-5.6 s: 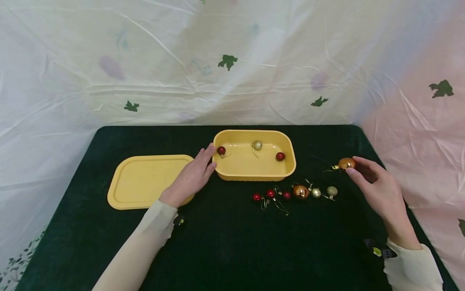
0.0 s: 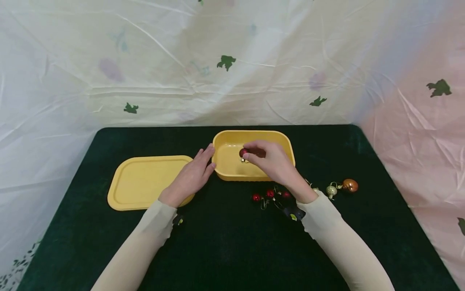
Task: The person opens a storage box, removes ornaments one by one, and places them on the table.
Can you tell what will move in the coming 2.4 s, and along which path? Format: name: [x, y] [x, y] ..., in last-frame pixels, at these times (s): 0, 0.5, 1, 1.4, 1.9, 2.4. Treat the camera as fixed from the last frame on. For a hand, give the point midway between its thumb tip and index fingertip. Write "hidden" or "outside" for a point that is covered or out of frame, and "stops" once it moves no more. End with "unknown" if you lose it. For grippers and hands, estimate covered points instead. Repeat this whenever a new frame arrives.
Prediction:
small red ball ornament: [243, 153] [256, 181] [261, 205] [261, 212] stops
right hand: [243, 152] [258, 179] [262, 205] [261, 211] [264, 205] [271, 157]

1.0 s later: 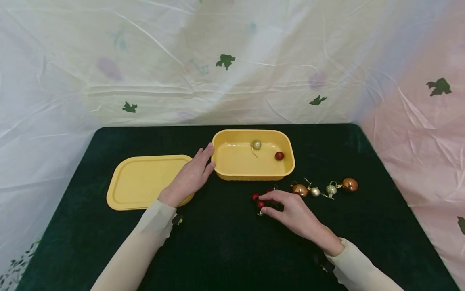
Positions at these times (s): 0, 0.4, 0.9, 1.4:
small red ball ornament: [261, 205] [260, 211] stops
right hand: [261, 205] [260, 211] [264, 204] [271, 156]

